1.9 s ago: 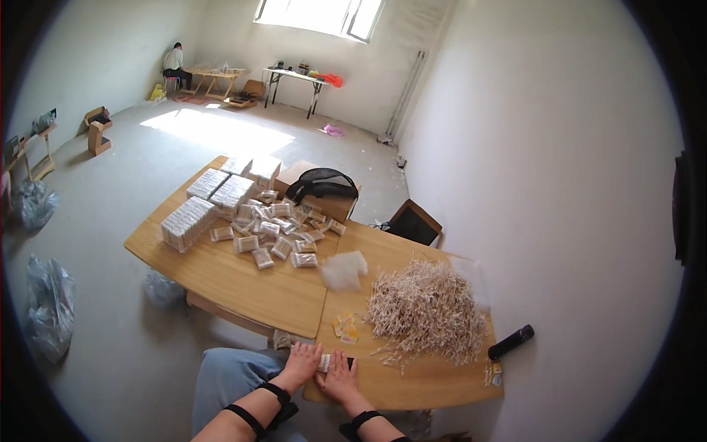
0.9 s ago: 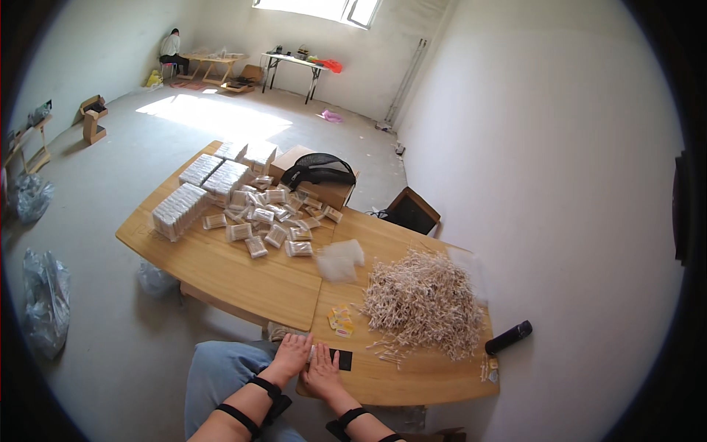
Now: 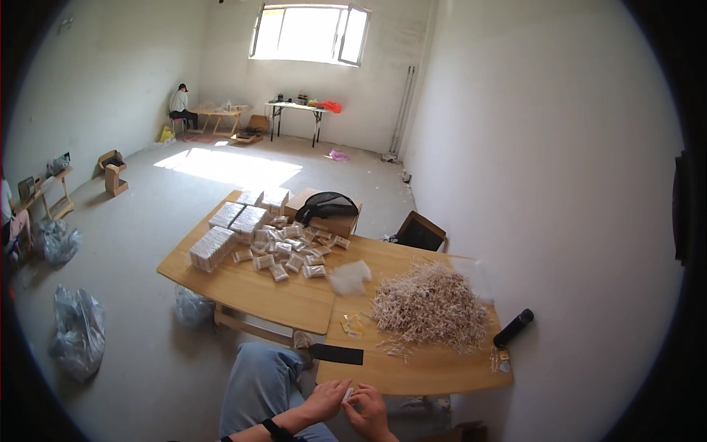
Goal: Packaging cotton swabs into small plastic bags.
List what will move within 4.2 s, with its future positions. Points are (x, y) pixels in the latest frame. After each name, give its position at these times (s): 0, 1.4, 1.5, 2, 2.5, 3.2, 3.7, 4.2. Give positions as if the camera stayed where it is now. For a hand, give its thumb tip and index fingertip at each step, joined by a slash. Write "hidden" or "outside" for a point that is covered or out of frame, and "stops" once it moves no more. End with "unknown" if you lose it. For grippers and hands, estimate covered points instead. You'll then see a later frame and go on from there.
small plastic bag filled with cotton swabs: (348, 396) (350, 393) (349, 395) (352, 385) (363, 376) (358, 380) stops
left hand: (344, 402)/(349, 379) (344, 403)/(362, 396) (344, 407)/(359, 404) (360, 395)/(361, 392) (363, 369)/(365, 369) (356, 375)/(360, 376) stops
right hand: (344, 400)/(350, 399) (355, 394)/(360, 392) (355, 394)/(357, 393) (368, 377)/(367, 379) (365, 370)/(367, 370) (363, 376)/(367, 380) stops

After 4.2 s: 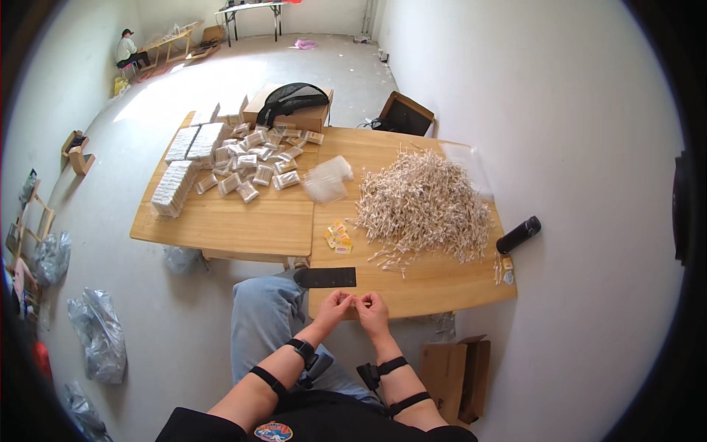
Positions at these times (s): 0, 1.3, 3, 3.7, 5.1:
small plastic bag filled with cotton swabs: (353, 305) (359, 320) (367, 322) stops
left hand: (350, 297)/(352, 298) (352, 306)/(352, 307) (357, 321)/(353, 317) (353, 315)/(349, 316) (355, 314)/(358, 324)
right hand: (355, 298)/(361, 301) (374, 315)/(376, 315) (381, 321)/(384, 320) (375, 318)/(375, 318) (386, 300)/(383, 307)

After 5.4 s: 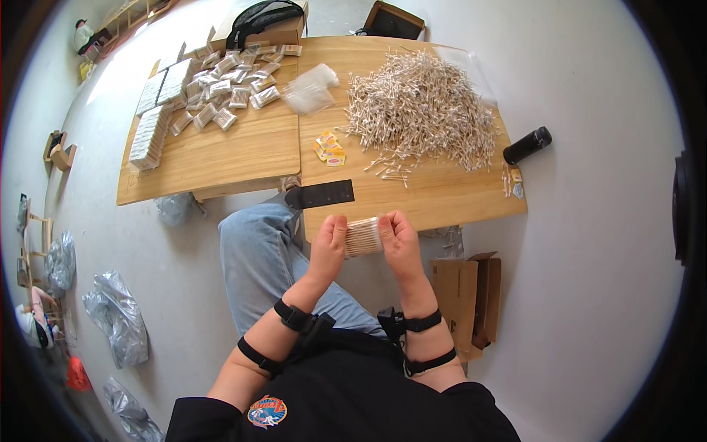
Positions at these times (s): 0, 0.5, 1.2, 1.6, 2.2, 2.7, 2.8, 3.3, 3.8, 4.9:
small plastic bag filled with cotton swabs: (363, 236) (356, 240) (362, 238) (354, 248) (218, 113) stops
empty clear plastic bag: hidden hidden hidden hidden hidden (302, 104) (301, 106) (354, 185) (352, 244) (368, 295)
left hand: (340, 216)/(346, 228) (333, 214)/(347, 226) (354, 222)/(350, 229) (354, 244)/(352, 243) (302, 145)/(301, 138) (319, 129)/(311, 113) (319, 129)/(309, 113) (352, 217)/(346, 190) (350, 238)/(345, 221) (354, 263)/(350, 272)
right hand: (382, 217)/(380, 227) (373, 217)/(371, 225) (375, 217)/(379, 223) (364, 226)/(370, 229) (395, 193)/(399, 195) (397, 197)/(401, 201) (397, 197)/(402, 200) (393, 190)/(395, 192) (365, 239)/(360, 237) (370, 270)/(365, 269)

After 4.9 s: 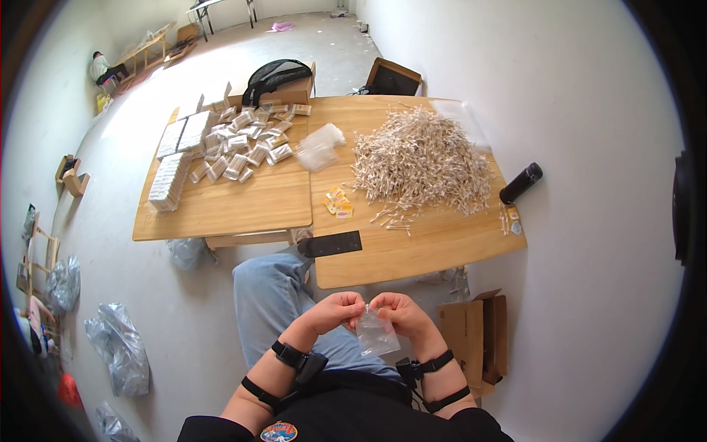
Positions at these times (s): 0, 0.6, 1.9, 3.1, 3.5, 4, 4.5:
empty clear plastic bag: (376, 331) (358, 338) (297, 250) (281, 250) (301, 246) (312, 245) (314, 248)
left hand: (362, 304)/(359, 312) (364, 306)/(365, 318) (315, 264)/(306, 244) (296, 264)/(294, 243) (310, 255)/(317, 230) (328, 257)/(330, 229) (371, 258)/(365, 237)
right hand: (377, 309)/(372, 308) (387, 327)/(376, 327) (391, 254)/(390, 243) (394, 247)/(395, 237) stops

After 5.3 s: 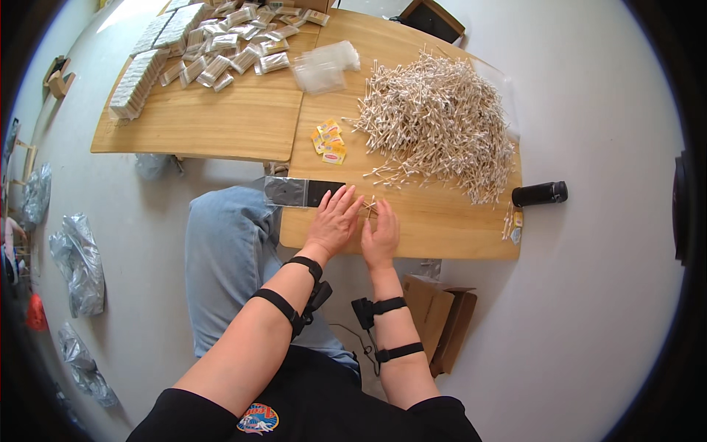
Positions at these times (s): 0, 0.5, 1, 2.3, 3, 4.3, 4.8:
small bunch of cotton swabs: (369, 207) (365, 208) (364, 215) (362, 218) (362, 220) stops
left hand: (355, 217)/(359, 196) (349, 216)/(350, 210) (350, 218)/(356, 205) (355, 215)/(357, 194) (356, 216)/(358, 201) (357, 219)/(358, 209) (355, 216)/(354, 204)
right hand: (365, 221)/(377, 203) (371, 223)/(377, 224) (378, 215)/(379, 211) (370, 210)/(371, 208) (368, 201)/(372, 194) (376, 201)/(381, 202) (376, 201)/(376, 199)

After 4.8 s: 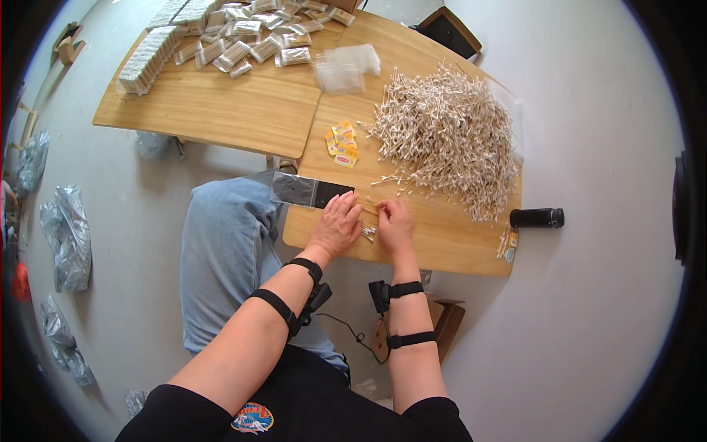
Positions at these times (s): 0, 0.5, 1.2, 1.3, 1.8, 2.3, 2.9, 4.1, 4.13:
right hand: (381, 208)/(382, 206) (383, 189)/(387, 181) (394, 214)/(400, 210) (399, 218)/(405, 214) (378, 216)/(382, 212) (398, 213)/(401, 211) (376, 204)/(377, 199) (377, 232)/(390, 217) (373, 234)/(389, 218)

